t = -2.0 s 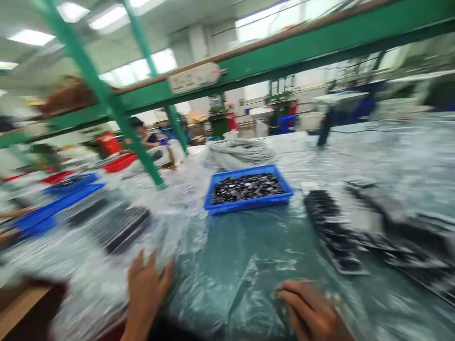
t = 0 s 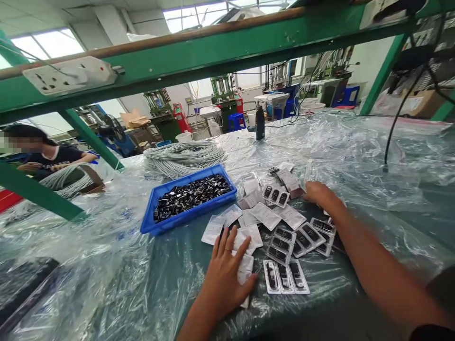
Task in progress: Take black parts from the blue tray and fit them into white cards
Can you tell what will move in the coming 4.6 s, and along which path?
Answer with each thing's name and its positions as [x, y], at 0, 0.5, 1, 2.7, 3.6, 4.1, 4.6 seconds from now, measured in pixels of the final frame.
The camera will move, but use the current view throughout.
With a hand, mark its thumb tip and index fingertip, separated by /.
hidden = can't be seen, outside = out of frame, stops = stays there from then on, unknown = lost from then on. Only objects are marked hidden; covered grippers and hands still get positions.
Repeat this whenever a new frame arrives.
thin wooden stick: hidden [338, 174] hidden hidden [213, 241] [195, 251] [195, 251]
small white blister card: [242, 279] [182, 292] [198, 301] [200, 286] [194, 287] [148, 259] [164, 200]
small white blister card: [249, 237] [207, 264] stops
left hand: [252, 274]/[251, 239] [186, 293]/[169, 275] [195, 321]/[184, 290] [204, 291]/[196, 281] [199, 293]/[188, 282] [134, 280]/[126, 258] [163, 208]/[166, 198]
right hand: [305, 197]/[304, 193] [318, 178]/[336, 189] unknown

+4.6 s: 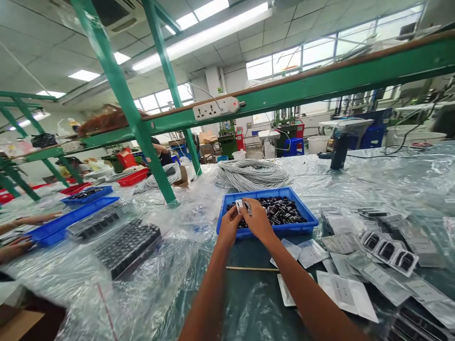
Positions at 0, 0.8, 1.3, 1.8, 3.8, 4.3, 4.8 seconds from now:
thin wooden stick: [252, 269] [252, 269] [252, 269] [252, 269] [293, 281] [282, 266] [267, 248]
small white blister card: [240, 206] [232, 213] [229, 215] [221, 215] hidden hidden hidden
small white blister card: [287, 290] [287, 290] [287, 290] [287, 290] [293, 283] [267, 283] [263, 297]
left hand: [245, 213]/[244, 204] [229, 217]/[228, 213] [232, 215]/[231, 212] [225, 213]/[223, 216] [281, 263]/[278, 248] [264, 302]/[257, 268] [270, 312]/[258, 288]
right hand: [242, 208]/[240, 202] [245, 211]/[240, 207] [238, 215]/[231, 207] [243, 214]/[238, 208] [303, 298]/[291, 279] [274, 256]/[284, 273] [248, 243]/[258, 271]

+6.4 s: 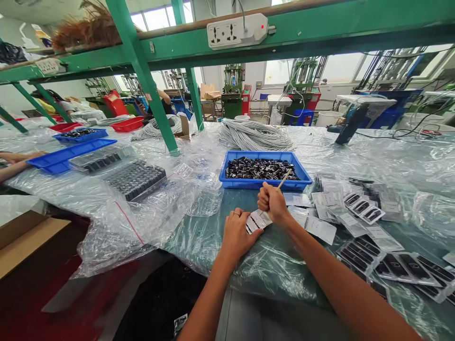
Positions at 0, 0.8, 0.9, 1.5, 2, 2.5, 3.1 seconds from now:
thin wooden stick: [280, 186] [257, 212] [249, 218] stops
small white blister card: [258, 221] [221, 202] [222, 190] [232, 160] [232, 168] stops
left hand: [261, 230]/[252, 217] [228, 211]/[217, 197] [226, 198]/[215, 184] [234, 159]/[233, 158] [230, 165]/[231, 160] stops
right hand: [259, 183]/[268, 202] [247, 198]/[248, 189] [237, 190]/[234, 179] [235, 162]/[231, 158] [248, 160]/[245, 156] [233, 167]/[232, 167] [232, 169]/[229, 164]

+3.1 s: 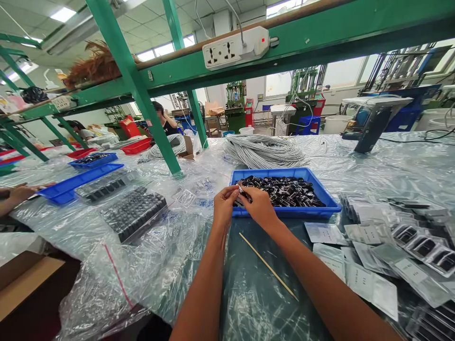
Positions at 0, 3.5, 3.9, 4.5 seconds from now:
thin wooden stick: [269, 266] [269, 266] [315, 262] outside
small white blister card: [240, 191] [188, 203] hidden hidden
small white blister card: [330, 260] [330, 260] [330, 260] [316, 250]
left hand: [241, 190]/[238, 188] [192, 200]/[189, 191] [216, 187]/[217, 182] [317, 269]/[308, 250]
right hand: [240, 194]/[236, 189] [251, 195]/[248, 194] unknown

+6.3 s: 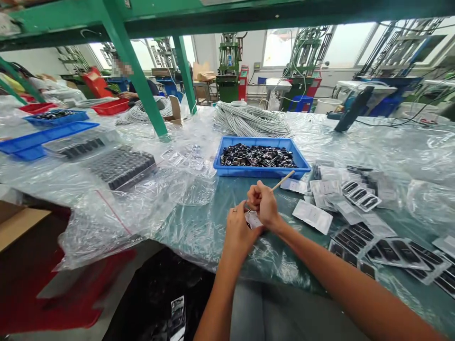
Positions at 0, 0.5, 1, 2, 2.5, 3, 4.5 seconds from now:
thin wooden stick: [276, 187] [269, 188] [292, 179] [263, 186] [250, 190] stops
small white blister card: [253, 219] [253, 220] [260, 215] [229, 178] [232, 144] [228, 150] [228, 142]
left hand: [261, 225]/[251, 205] [258, 224]/[253, 210] [261, 224]/[253, 206] [228, 176]/[226, 173] [231, 144]/[230, 145] [222, 151]/[222, 146] [229, 146]/[226, 148]
right hand: [256, 179]/[254, 202] [252, 181]/[252, 203] [268, 177]/[271, 195] [243, 175]/[237, 167] [228, 146]/[231, 148] [237, 145]/[233, 139] [230, 151]/[223, 148]

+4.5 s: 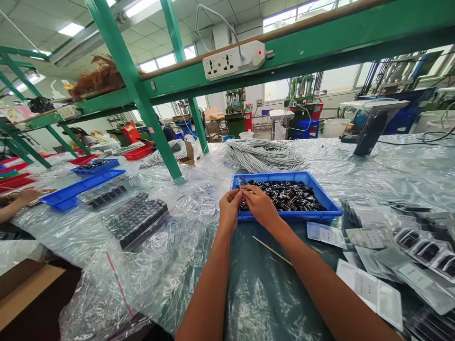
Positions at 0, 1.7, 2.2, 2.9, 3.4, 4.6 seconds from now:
thin wooden stick: [274, 252] [293, 276] [312, 250] [341, 211] [329, 214] [306, 209]
small white blister card: [326, 234] [326, 234] [315, 229] [302, 245] [301, 246] [296, 246]
large white blister card: [369, 292] hidden [378, 269] hidden hidden hidden
left hand: [243, 190]/[239, 190] [247, 197]/[250, 191] [329, 272]/[327, 256] [308, 263]/[301, 241] [308, 260]/[302, 243] [305, 261]/[300, 238]
right hand: [245, 194]/[237, 191] [324, 278]/[314, 281] [444, 324]/[386, 282] [320, 196]/[319, 224] [308, 202]/[312, 229] [291, 200]/[295, 226]

